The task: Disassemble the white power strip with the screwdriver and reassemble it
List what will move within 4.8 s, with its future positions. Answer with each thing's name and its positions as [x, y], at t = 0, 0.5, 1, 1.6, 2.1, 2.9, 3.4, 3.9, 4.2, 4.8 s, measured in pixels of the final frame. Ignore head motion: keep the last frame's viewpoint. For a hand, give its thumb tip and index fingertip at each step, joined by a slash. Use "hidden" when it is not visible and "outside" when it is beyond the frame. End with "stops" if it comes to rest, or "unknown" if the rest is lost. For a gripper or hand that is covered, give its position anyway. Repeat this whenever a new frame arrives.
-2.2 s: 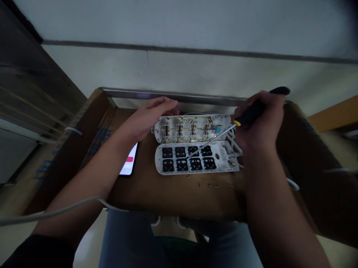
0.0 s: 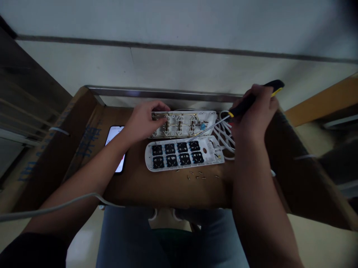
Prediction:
black and yellow screwdriver: [234, 112] [227, 116] [226, 117] [231, 117] [229, 118] [245, 104] [241, 107] [259, 108] [251, 113] [242, 117]
white power strip back half with wiring: [182, 124] [182, 124] [182, 123] [182, 124] [183, 124] [171, 122] stops
left hand: [167, 119]/[169, 113] [167, 120]/[170, 113] [168, 120]/[169, 112] [167, 120]/[169, 110] [167, 119]/[170, 110] [156, 114]/[160, 106] [156, 115]/[160, 107] [156, 115]/[161, 107] [159, 115]/[162, 108] [160, 116]/[163, 109]
right hand: [259, 83]/[254, 95] [248, 86]/[242, 99] [244, 87]/[240, 100] [252, 86]/[245, 100] [243, 87]/[237, 101] [282, 81]/[268, 94] [275, 81]/[265, 94] [306, 83]/[291, 94] [281, 83]/[270, 95] [261, 79]/[250, 101]

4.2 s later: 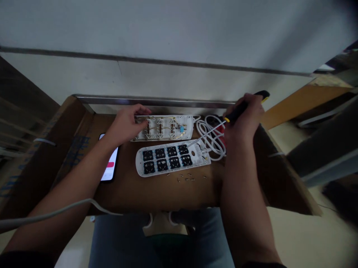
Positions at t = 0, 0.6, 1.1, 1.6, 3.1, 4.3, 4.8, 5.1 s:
black and yellow screwdriver: [229, 118] [222, 122] [237, 115] [231, 115] [229, 116] [229, 117] [250, 115] [348, 99]
left hand: [149, 122]/[151, 116] [149, 123]/[152, 116] [148, 124]/[151, 117] [147, 124]/[151, 116] [147, 123]/[154, 115] [146, 122]/[153, 114] [154, 130]/[153, 119] [152, 135]/[152, 127]
right hand: [250, 93]/[243, 103] [233, 90]/[228, 108] [269, 95]/[258, 106] [253, 99]/[248, 107] [249, 100]/[243, 108] [248, 102]/[242, 109] [288, 83]/[274, 104] outside

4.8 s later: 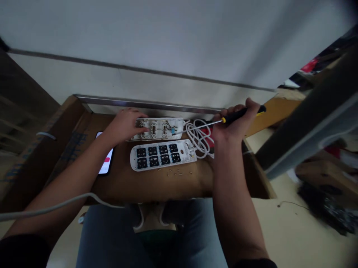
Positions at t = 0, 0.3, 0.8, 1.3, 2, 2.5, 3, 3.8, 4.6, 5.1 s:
black and yellow screwdriver: [226, 119] [272, 110] [205, 129] [199, 136] [201, 137] [200, 141] [196, 143] stops
white power strip back half with wiring: [156, 129] [158, 132] [164, 136] [159, 146] [160, 151] [161, 154] stops
left hand: [148, 129]/[147, 119] [146, 133]/[147, 127] [149, 141]/[150, 137] [145, 157]/[148, 155] [142, 174]/[127, 138] [147, 173]/[138, 146] [143, 171]/[136, 148] [144, 171]/[138, 152] [147, 171]/[137, 148] [148, 172]/[135, 146]
right hand: [251, 97]/[242, 111] [293, 64]/[287, 90] [181, 140]/[177, 133] [178, 164]/[161, 126] [184, 163]/[168, 136] [185, 166]/[174, 145] [181, 166]/[169, 143] [182, 169]/[170, 144] [181, 166]/[171, 141] [181, 165]/[171, 141]

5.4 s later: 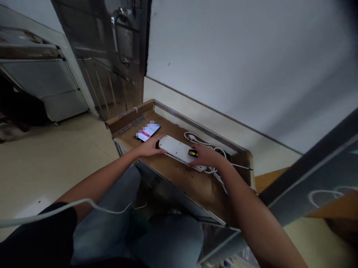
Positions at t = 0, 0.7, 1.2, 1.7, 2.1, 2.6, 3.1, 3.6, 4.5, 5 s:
black and yellow screwdriver: [210, 158] [215, 160] [219, 161] [218, 160] [217, 161] [215, 162] [224, 152] [227, 142] [238, 134] [266, 145]
left hand: [166, 154]/[167, 136] [166, 155]/[169, 137] [167, 154]/[169, 137] [166, 153]/[168, 137] [166, 153]/[169, 138] [167, 152]/[169, 140] [194, 162]/[195, 146] [203, 166]/[203, 152] [201, 169]/[206, 155] [202, 169]/[206, 154]

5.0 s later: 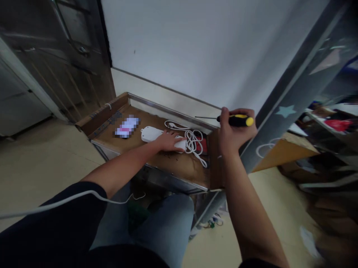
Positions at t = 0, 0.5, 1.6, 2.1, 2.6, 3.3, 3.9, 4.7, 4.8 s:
black and yellow screwdriver: [225, 120] [219, 215] [204, 211] [208, 207] [207, 198] [202, 191] [205, 192] [203, 178] [203, 177]
small screw: [196, 117] [193, 168] [181, 168] [185, 166] [183, 162] [179, 160] [180, 159] [178, 148] [178, 148]
left hand: [184, 151]/[186, 139] [182, 153]/[186, 138] [164, 145]/[170, 131] [182, 152]/[187, 139] [182, 147]/[187, 139] [180, 144]/[186, 138] [173, 142]/[177, 138] stops
right hand: [225, 110]/[230, 117] [229, 220]/[227, 222] [217, 220]/[209, 217] [219, 214]/[213, 213] [219, 204]/[214, 206] [214, 194]/[209, 196] [217, 195]/[211, 197] [216, 180]/[209, 183] [215, 179]/[208, 182]

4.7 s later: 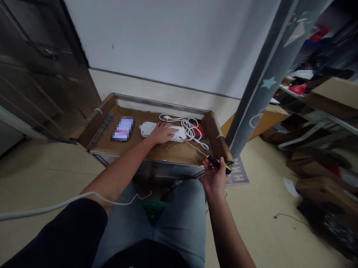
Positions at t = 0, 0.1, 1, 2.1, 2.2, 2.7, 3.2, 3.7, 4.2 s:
black and yellow screwdriver: [210, 159] [209, 158] [207, 157] [212, 159] [212, 159] [211, 158] [211, 154] [202, 131] [193, 108]
right hand: [222, 157]/[216, 162] [220, 156]/[215, 161] [218, 154]/[213, 159] [225, 158]/[219, 162] [224, 158]/[219, 162] [223, 158]/[217, 161] [219, 149]/[220, 156] unknown

